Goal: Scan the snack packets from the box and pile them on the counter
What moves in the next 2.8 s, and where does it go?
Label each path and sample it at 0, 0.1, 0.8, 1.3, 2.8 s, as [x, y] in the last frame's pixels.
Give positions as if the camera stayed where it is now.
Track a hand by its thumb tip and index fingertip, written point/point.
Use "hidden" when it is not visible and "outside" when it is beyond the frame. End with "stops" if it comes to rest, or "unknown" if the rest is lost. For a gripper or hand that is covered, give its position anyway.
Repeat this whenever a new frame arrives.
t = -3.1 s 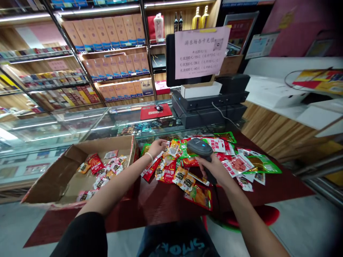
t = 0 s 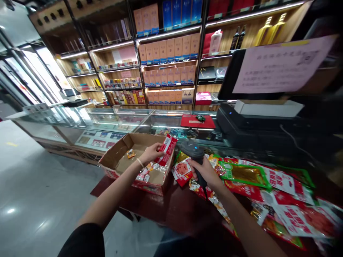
black handheld barcode scanner: [193, 153] [200, 155] [234, 167] outside [341, 205]
red snack packet: [167, 149] [173, 150] [195, 153] [264, 174] hidden
green-edged clear snack packet: [244, 174] [244, 174] [244, 174] hidden [252, 174]
left hand: [167, 155]/[165, 149] [172, 155]/[170, 150] [192, 156]/[192, 152] [254, 175]/[259, 173] [250, 173]/[254, 171]
right hand: [188, 159]/[193, 160] [195, 162]/[201, 160] [229, 174]/[232, 173] [334, 215]/[342, 223] [321, 205]/[327, 216]

